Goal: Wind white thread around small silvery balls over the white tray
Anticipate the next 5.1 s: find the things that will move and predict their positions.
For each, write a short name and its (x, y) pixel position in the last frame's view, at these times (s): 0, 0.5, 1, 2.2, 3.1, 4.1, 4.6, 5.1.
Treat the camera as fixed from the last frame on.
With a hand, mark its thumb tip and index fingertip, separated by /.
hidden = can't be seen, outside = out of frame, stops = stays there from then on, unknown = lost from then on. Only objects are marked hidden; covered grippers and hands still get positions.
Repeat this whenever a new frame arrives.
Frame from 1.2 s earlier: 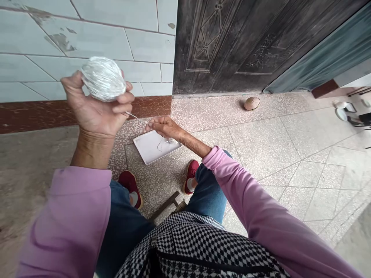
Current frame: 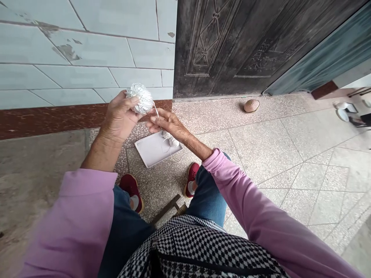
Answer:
large white thread ball: (141, 99) (139, 104) (163, 125) (147, 114) (151, 108) (150, 105) (159, 119) (158, 118)
left hand: (142, 100)/(138, 93) (144, 105)/(133, 97) (164, 129)/(165, 121) (157, 121)/(152, 111) (159, 116)/(149, 103) (157, 109)/(146, 99) (169, 119)/(164, 117) (157, 111)/(161, 112)
right hand: (139, 114)/(145, 115) (140, 119)/(152, 130) (158, 105)/(169, 115) (147, 109)/(161, 124) (143, 127)/(158, 134) (149, 116)/(157, 126) (158, 103)/(172, 116) (155, 104)/(171, 116)

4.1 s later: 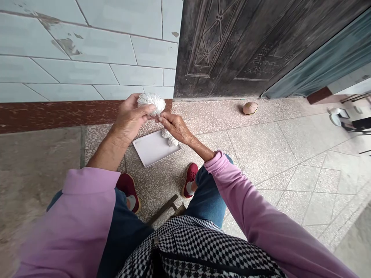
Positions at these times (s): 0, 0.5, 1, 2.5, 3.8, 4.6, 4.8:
large white thread ball: (151, 104) (161, 119) (160, 117) (160, 119) (161, 127) (147, 107) (156, 121)
small white thread ball: (173, 141) (173, 141) (173, 141) (173, 141) (173, 141) (162, 146) (162, 146)
left hand: (159, 109)/(148, 98) (171, 119)/(165, 116) (160, 110)/(162, 112) (158, 116)/(161, 112) (161, 125)/(162, 123) (160, 116)/(147, 99) (162, 129)/(160, 114)
right hand: (150, 115)/(158, 125) (160, 103)/(173, 117) (157, 103)/(173, 116) (157, 101)/(175, 116) (154, 100)/(176, 115) (135, 120)/(157, 130) (152, 96)/(170, 115)

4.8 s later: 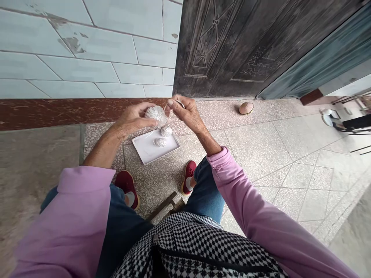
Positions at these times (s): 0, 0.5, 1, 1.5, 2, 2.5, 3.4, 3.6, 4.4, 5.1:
large white thread ball: (156, 117) (154, 114) (140, 102) (141, 101) (165, 124) (145, 99) (162, 120) (157, 108) (152, 108) (163, 113)
left hand: (162, 124)/(159, 110) (154, 121)/(156, 107) (145, 104)/(137, 95) (150, 104)/(131, 92) (166, 127)/(166, 117) (150, 104)/(139, 92) (162, 118)/(161, 117) (158, 108)/(156, 102) (161, 118)/(154, 104) (161, 119)/(164, 103)
right hand: (153, 92)/(169, 110) (165, 94)/(178, 102) (162, 118)/(159, 106) (138, 121)/(152, 131) (165, 90)/(175, 109) (139, 117)/(156, 127) (156, 98)/(173, 112) (158, 98)/(170, 112) (151, 99)/(163, 117) (160, 99)/(170, 112)

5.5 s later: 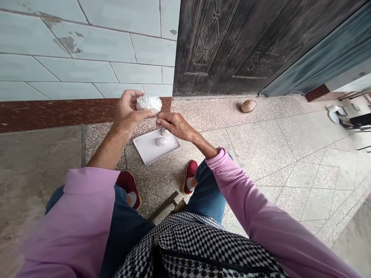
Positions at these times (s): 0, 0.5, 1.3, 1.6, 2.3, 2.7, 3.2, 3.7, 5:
large white thread ball: (149, 104) (163, 124) (149, 106) (162, 122) (158, 110) (151, 104) (165, 123) (150, 103) (151, 105)
left hand: (154, 114)/(139, 96) (163, 130)/(160, 114) (158, 116)/(143, 98) (164, 129)/(162, 113) (159, 118)/(151, 102) (160, 113)/(137, 99) (166, 129)/(160, 116) (153, 111)/(144, 97) (152, 107)/(146, 99)
right hand: (148, 120)/(161, 128) (158, 101)/(171, 113) (145, 120)/(160, 128) (153, 106)/(167, 118) (158, 103)/(167, 114) (148, 116)/(161, 126) (156, 100)/(177, 112) (154, 105)/(164, 118) (150, 110)/(161, 120)

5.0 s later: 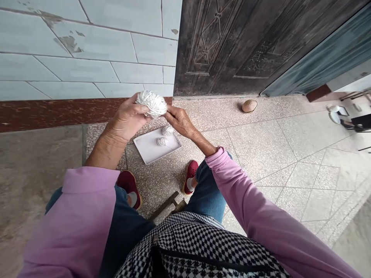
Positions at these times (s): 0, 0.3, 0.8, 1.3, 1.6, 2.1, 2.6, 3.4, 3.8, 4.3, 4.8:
large white thread ball: (152, 104) (147, 102) (165, 125) (147, 100) (149, 104) (166, 125) (149, 103) (162, 119) (168, 123) (151, 105) (154, 112)
small white thread ball: (162, 141) (162, 141) (162, 141) (162, 141) (162, 141) (162, 139) (157, 139) (148, 139) stops
left hand: (154, 107)/(148, 99) (155, 109)/(135, 95) (166, 130)/(164, 117) (153, 108)/(142, 97) (159, 114)/(138, 99) (168, 125)/(165, 117) (148, 107)/(147, 96) (165, 123)/(160, 113) (171, 123)/(166, 116) (156, 108)/(149, 98) (162, 122)/(152, 106)
right hand: (151, 109)/(163, 119) (147, 119)/(163, 126) (157, 103)/(173, 115) (151, 110)/(162, 121) (145, 116)/(163, 125) (156, 102)/(175, 114) unknown

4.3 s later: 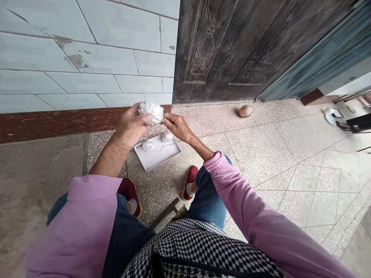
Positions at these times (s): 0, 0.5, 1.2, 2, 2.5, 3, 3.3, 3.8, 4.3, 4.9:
large white thread ball: (151, 113) (154, 120) (158, 117) (158, 124) (164, 127) (145, 113) (152, 120) (163, 128) (142, 108) (158, 121)
small white thread ball: (148, 145) (148, 145) (148, 145) (149, 149) (149, 161) stops
left hand: (155, 116)/(149, 106) (162, 129)/(152, 114) (159, 124)/(158, 109) (164, 128)/(162, 118) (165, 129)/(165, 120) (150, 117)/(135, 104) (160, 129)/(151, 115) (162, 131)/(166, 115) (148, 110)/(135, 103) (163, 118)/(160, 113)
right hand: (153, 116)/(164, 125) (149, 118)/(164, 128) (156, 108)/(170, 120) (153, 110)/(170, 121) (156, 106)/(172, 118) (145, 128)/(161, 135) (147, 118)/(166, 127) (153, 105)/(171, 117) (148, 118)/(158, 129) (154, 103)/(171, 115)

